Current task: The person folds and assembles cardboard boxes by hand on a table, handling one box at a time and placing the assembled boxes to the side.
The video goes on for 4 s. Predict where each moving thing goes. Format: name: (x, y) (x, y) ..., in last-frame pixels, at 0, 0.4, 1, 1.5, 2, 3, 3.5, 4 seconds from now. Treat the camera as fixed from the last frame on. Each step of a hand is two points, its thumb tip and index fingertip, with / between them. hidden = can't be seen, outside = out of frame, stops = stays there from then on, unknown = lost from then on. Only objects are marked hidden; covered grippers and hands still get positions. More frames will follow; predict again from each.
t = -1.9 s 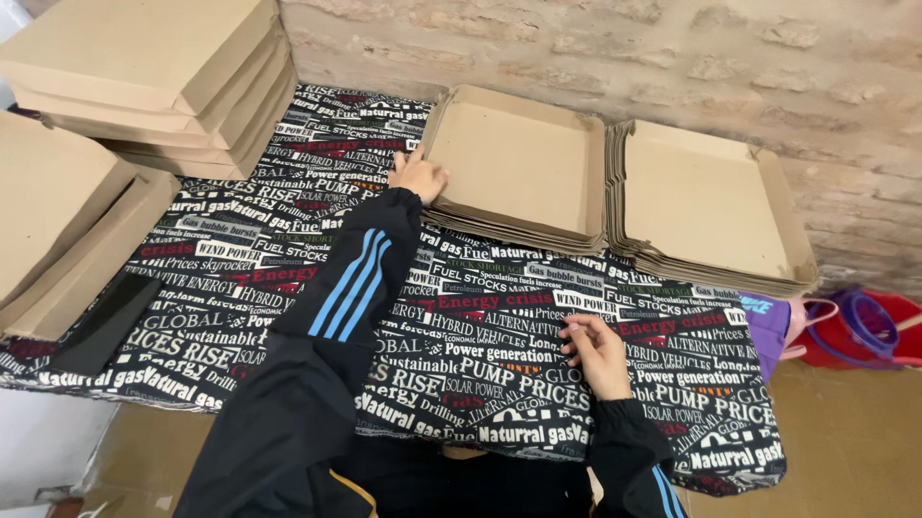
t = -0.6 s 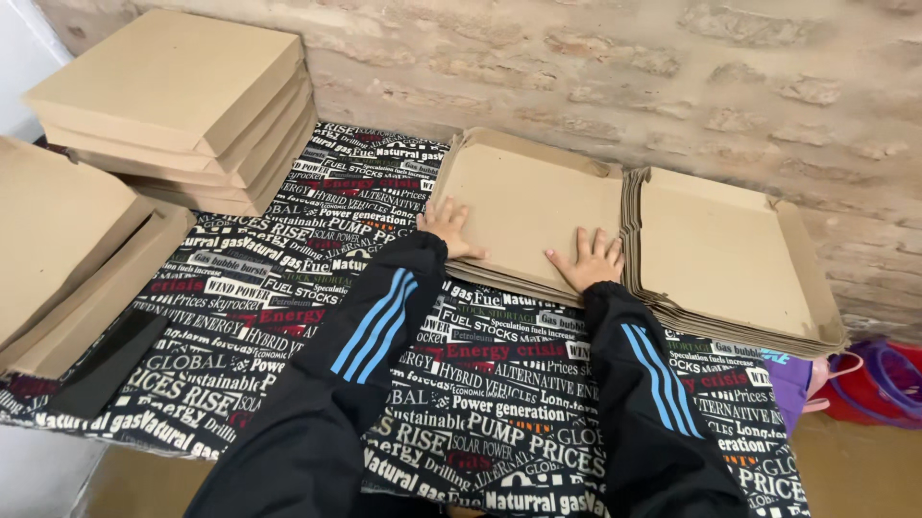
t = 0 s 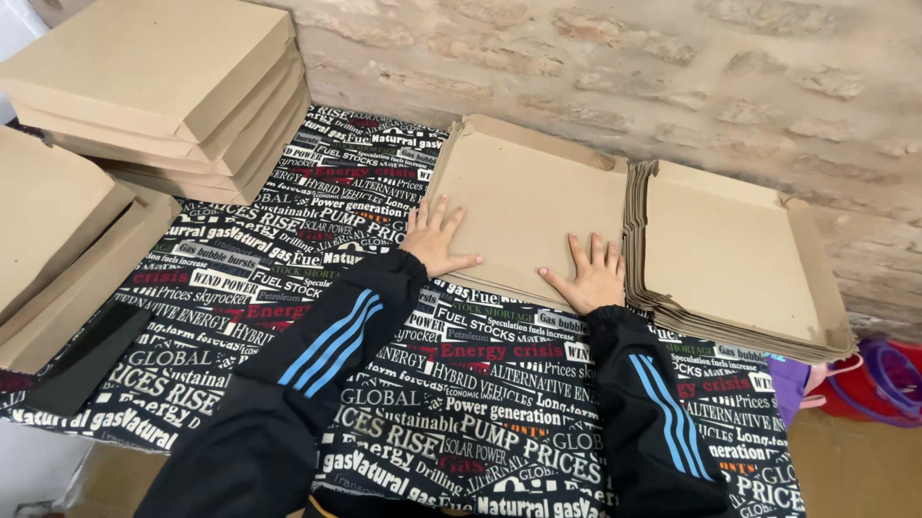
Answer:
stack of flattened cardboard trays: (530, 209) (531, 208) (525, 212) (519, 216) (534, 212) (540, 210) (523, 221) (493, 242)
left hand: (484, 262)/(463, 210) (486, 235)/(444, 179) (451, 200)/(421, 192) (435, 209)/(409, 190) (463, 195)/(455, 171) (502, 200)/(482, 159) (462, 249)/(448, 212) (435, 291)/(427, 253)
right hand: (539, 270)/(571, 237) (541, 269)/(570, 239) (546, 267)/(565, 244) (553, 263)/(568, 241) (554, 268)/(574, 240) (547, 273)/(577, 243) (548, 270)/(586, 248) (563, 309)/(583, 280)

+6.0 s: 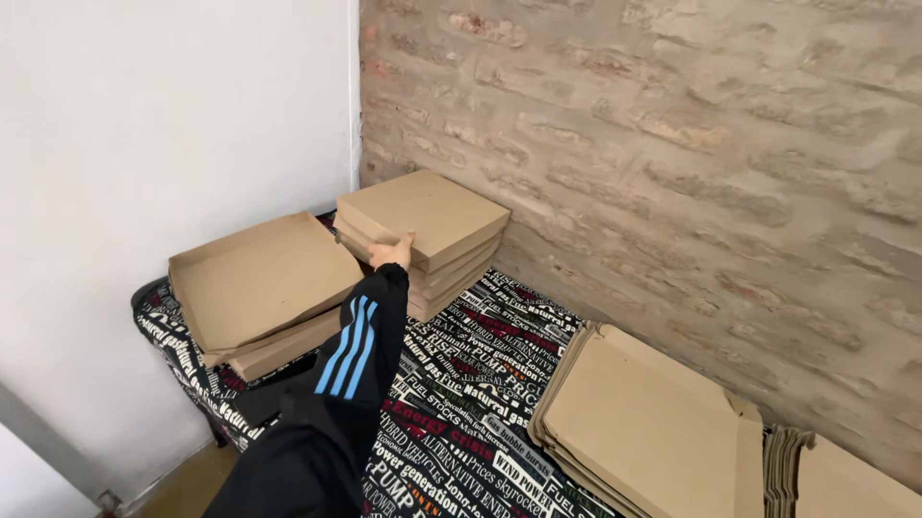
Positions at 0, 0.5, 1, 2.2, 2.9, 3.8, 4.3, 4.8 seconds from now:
brown cardboard box lid: (424, 211) (430, 200) (540, 377) (519, 493) (572, 497) (576, 476) (790, 486) outside
brown cardboard box base: hidden hidden hidden hidden hidden outside (543, 515) (421, 367)
left hand: (413, 230)/(372, 242) (424, 239)/(391, 240) (429, 409)/(443, 402) (428, 510)/(426, 479) (463, 492)/(465, 443) (455, 501)/(472, 438) outside (378, 403)/(377, 396)

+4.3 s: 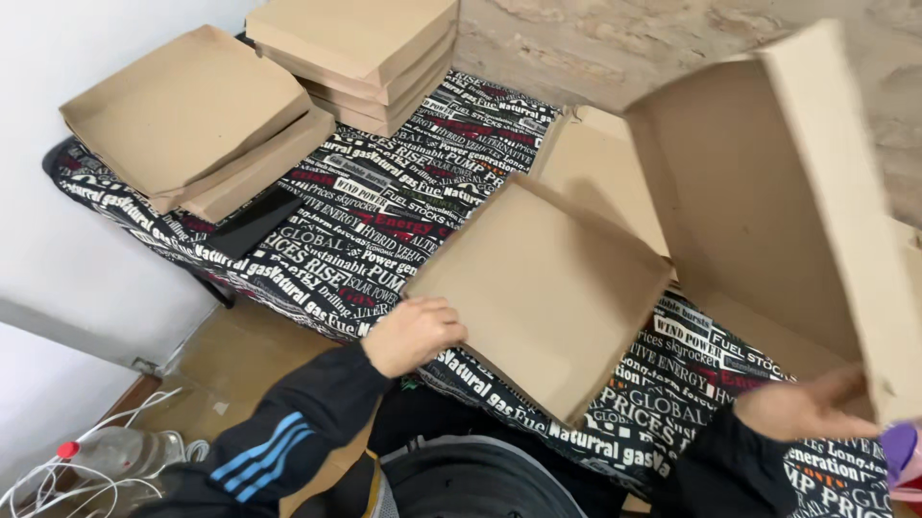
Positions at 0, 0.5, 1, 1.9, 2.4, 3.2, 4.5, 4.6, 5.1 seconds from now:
brown cardboard box lid: (764, 230) (716, 267) (558, 229) (566, 220) (565, 221) (618, 235) (635, 281) (638, 279) (631, 287)
brown cardboard box base: (536, 295) (390, 185) stops
left hand: (451, 343)/(453, 341) (355, 232)/(352, 226) (700, 298)/(714, 304) (710, 303)/(698, 304) (710, 309)/(676, 315) (545, 169)/(561, 195) (499, 171)/(504, 156) (498, 167)/(506, 157) (524, 201)/(507, 142)
right hand: (863, 372)/(911, 403) (824, 380)/(905, 417) (685, 333)/(762, 303) (694, 312)/(723, 323) (695, 313)/(721, 326) (736, 338)/(760, 337) (838, 344)/(858, 339) (834, 343)/(855, 341) (815, 343)/(844, 352)

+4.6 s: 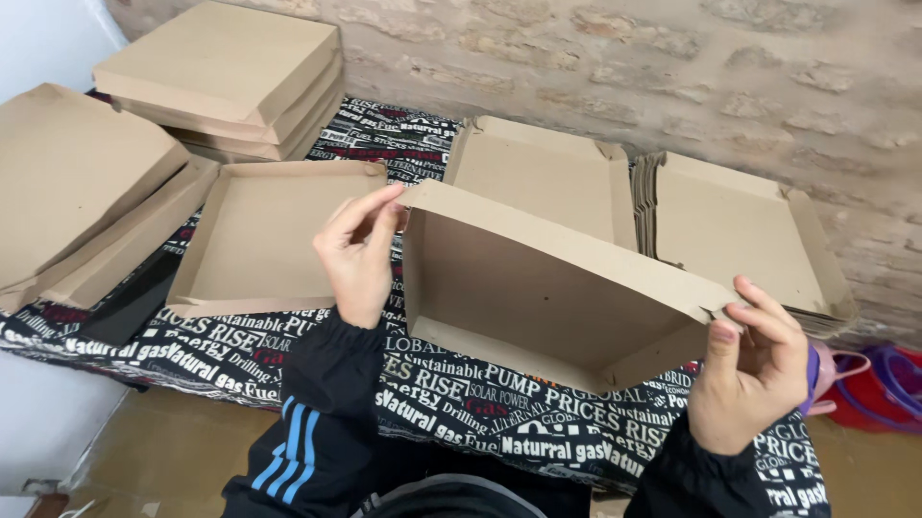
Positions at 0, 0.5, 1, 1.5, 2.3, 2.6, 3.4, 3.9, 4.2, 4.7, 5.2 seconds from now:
brown cardboard box lid: (547, 288) (546, 295) (502, 274) (502, 275) (549, 282) (516, 284) (487, 264) (493, 269) (494, 264) (586, 263) (537, 278)
left hand: (393, 201)/(399, 189) (421, 236)/(389, 180) (677, 336)/(676, 318) (716, 336)/(698, 334) (422, 221)/(421, 218) (430, 254)/(363, 240) (651, 303)/(652, 303) (699, 344)/(690, 342) (698, 341)/(697, 328) (517, 182)/(614, 149) (402, 198)/(405, 212)
right hand: (722, 314)/(739, 308) (708, 316)/(732, 320) (733, 351)/(741, 336) (712, 355)/(726, 337) (765, 315)/(766, 304) (677, 307)/(709, 308) (661, 323)/(700, 340) (702, 356)/(716, 345) (698, 354)/(715, 341) (718, 318)/(791, 314) (722, 313)/(736, 297)

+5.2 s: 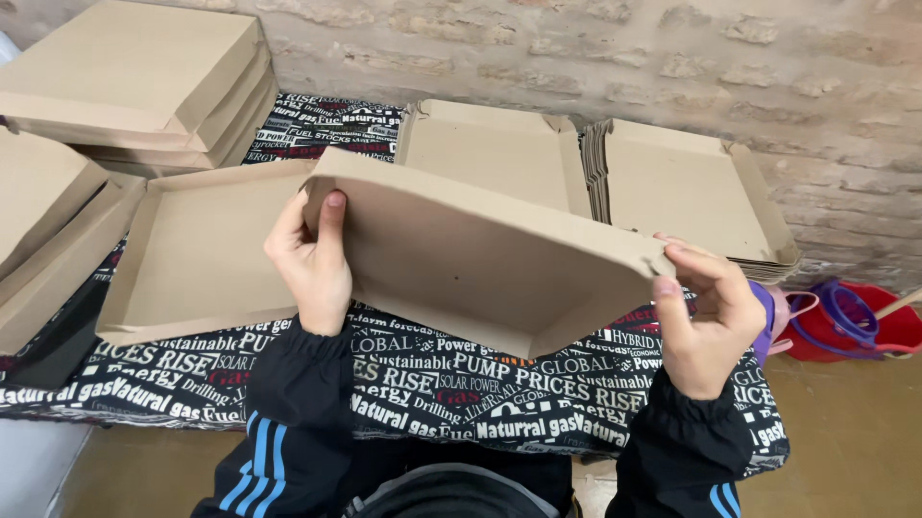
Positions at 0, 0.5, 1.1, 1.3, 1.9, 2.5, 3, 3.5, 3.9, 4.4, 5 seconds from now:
brown cardboard box lid: (483, 259) (493, 258) (501, 267) (500, 278) (507, 275) (512, 262) (504, 210) (506, 229) (503, 238) (449, 321) (452, 288)
left hand: (332, 192)/(341, 207) (338, 204)/(342, 223) (365, 199)/(370, 202) (362, 198)/(369, 203) (383, 208)/(389, 199) (362, 212)/(363, 197) (362, 250)/(357, 229) (377, 265)/(370, 254) (368, 266)/(363, 255) (306, 312)/(306, 308) (338, 326)/(364, 295)
right hand: (664, 272)/(675, 255) (700, 282)/(695, 265) (751, 320)/(716, 251) (728, 335)/(711, 271) (708, 249)/(712, 239) (717, 268)/(741, 220) (703, 274)/(710, 241) (733, 266)/(729, 260) (779, 294)/(735, 278) (658, 393)/(581, 373) (554, 369)/(537, 384)

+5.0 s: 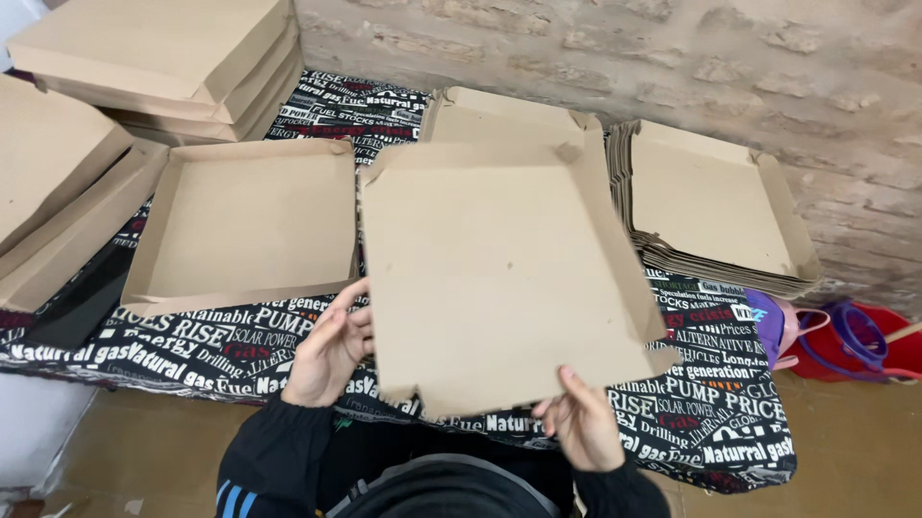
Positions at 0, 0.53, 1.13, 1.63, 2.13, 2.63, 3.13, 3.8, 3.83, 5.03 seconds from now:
brown cardboard box lid: (511, 276) (513, 163) (504, 166) (500, 172) (512, 167) stops
brown cardboard box base: (248, 223) (248, 223) (248, 223) (248, 223) (248, 223) (246, 219) (425, 199) (411, 262) (411, 263) (422, 257)
left hand: (352, 309)/(378, 279) (417, 346)/(422, 321) (416, 348)/(424, 325) (417, 345)/(424, 325) (414, 338)/(420, 323) (334, 296)/(340, 267) (508, 295)/(516, 293) (591, 312)/(570, 321) (596, 315)/(567, 323) (608, 329)/(588, 327)
right hand: (562, 367)/(544, 381) (562, 210)/(549, 224) (536, 228)/(527, 222) (493, 262)/(517, 230) (479, 285)/(503, 243) (518, 382)/(530, 338) (559, 331)/(566, 265) (612, 348)/(637, 320) (607, 348)/(635, 322) (641, 373)/(650, 330)

